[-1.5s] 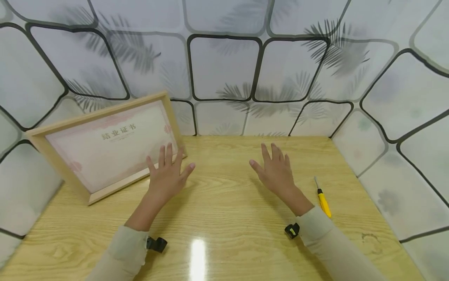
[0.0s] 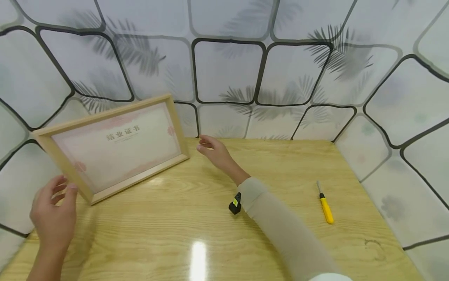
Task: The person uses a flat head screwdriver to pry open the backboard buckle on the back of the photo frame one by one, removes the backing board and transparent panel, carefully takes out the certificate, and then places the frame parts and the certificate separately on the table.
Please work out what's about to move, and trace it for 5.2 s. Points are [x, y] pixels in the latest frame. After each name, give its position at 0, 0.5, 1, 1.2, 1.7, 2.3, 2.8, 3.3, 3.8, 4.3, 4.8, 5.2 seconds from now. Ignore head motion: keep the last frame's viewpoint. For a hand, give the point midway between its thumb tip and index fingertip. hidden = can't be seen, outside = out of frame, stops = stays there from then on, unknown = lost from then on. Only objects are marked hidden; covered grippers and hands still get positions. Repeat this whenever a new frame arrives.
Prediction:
wooden photo frame with certificate: [119, 150] [119, 150] [119, 150] [119, 150] [118, 150] [118, 150] [126, 151] [142, 151] [162, 149] [184, 148] [202, 146] [215, 145]
left hand: [69, 178] [54, 179] [57, 173] [61, 172] [65, 171] [65, 170] [74, 170] [89, 167] [108, 162] [131, 158] [150, 153] [163, 150]
right hand: [199, 141] [186, 133] [182, 127] [181, 126] [180, 126] [181, 127] [189, 130] [202, 133] [218, 137] [238, 141] [255, 143] [267, 145]

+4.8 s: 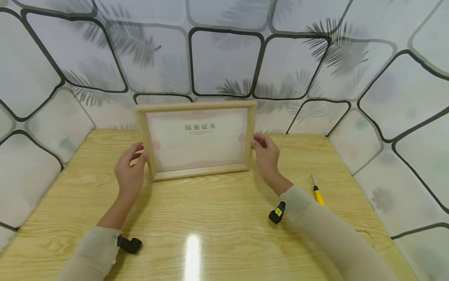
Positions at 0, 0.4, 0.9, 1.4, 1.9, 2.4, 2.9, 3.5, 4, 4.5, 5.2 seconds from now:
wooden photo frame with certificate: [199, 140] [211, 139] [224, 140] [229, 141] [228, 141] [228, 140] [228, 139] [228, 139] [226, 135] [227, 139] [227, 150]
left hand: [145, 147] [158, 144] [171, 142] [176, 142] [174, 130] [173, 112] [172, 101] [172, 102] [170, 101] [166, 112] [161, 136]
right hand: [252, 138] [264, 140] [276, 142] [280, 144] [284, 134] [287, 116] [286, 108] [285, 104] [285, 105] [292, 116] [299, 138]

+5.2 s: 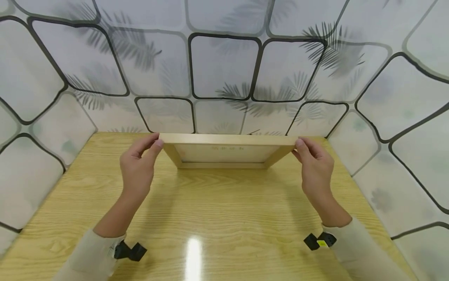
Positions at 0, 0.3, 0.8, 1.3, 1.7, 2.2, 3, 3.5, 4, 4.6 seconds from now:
wooden photo frame with certificate: [226, 151] [226, 157] [223, 168] [225, 171] [225, 175] stops
left hand: [161, 138] [159, 151] [161, 173] [168, 186] [172, 194] [174, 198] [175, 200] [177, 202] [173, 191] [169, 179]
right hand: [296, 139] [298, 152] [293, 171] [288, 183] [284, 190] [282, 195] [280, 188] [275, 178] [274, 186] [270, 199]

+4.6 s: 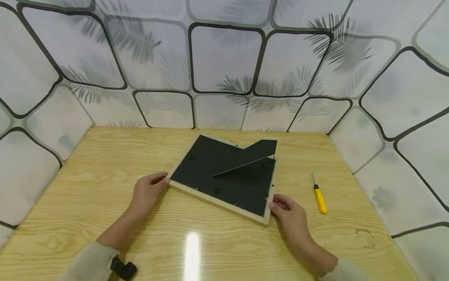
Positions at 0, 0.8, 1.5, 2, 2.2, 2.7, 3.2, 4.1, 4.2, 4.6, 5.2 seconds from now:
wooden photo frame with certificate: [225, 174] [225, 175] [225, 174] [224, 178] [225, 180] [222, 183] [221, 184] [223, 183] [225, 182] stops
left hand: [168, 176] [167, 180] [169, 176] [167, 169] [167, 166] [170, 158] [174, 154] [183, 166] [185, 163] [191, 159] [191, 160]
right hand: [271, 197] [279, 163] [278, 159] [281, 171] [280, 177] [275, 190] [270, 196] [265, 191] [264, 191] stops

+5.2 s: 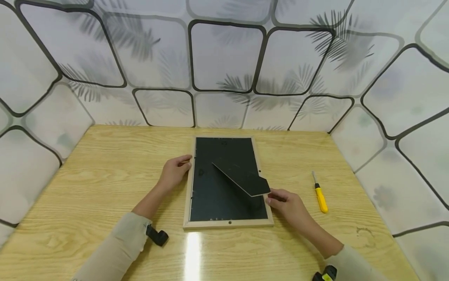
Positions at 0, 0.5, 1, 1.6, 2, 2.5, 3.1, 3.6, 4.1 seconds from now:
right hand: [266, 193] [268, 168] [250, 187] [248, 204] [248, 205] [255, 200] [291, 181] [317, 185] [320, 197]

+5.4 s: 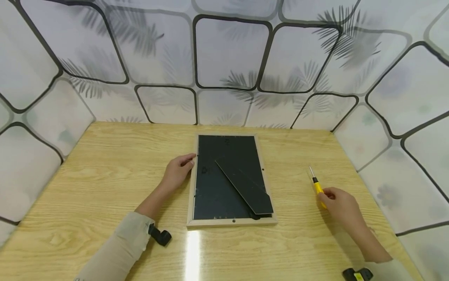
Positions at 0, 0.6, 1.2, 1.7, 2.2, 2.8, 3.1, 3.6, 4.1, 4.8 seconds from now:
yellow-handled flat head screwdriver: [319, 188] [300, 180] [257, 183] [232, 193] [224, 195] stops
left hand: [195, 157] [195, 158] [193, 165] [194, 171] [194, 176] [194, 180] unknown
right hand: [318, 193] [302, 186] [261, 189] [238, 197] [230, 196] [227, 196] [227, 196] [227, 195] [230, 195] [232, 195]

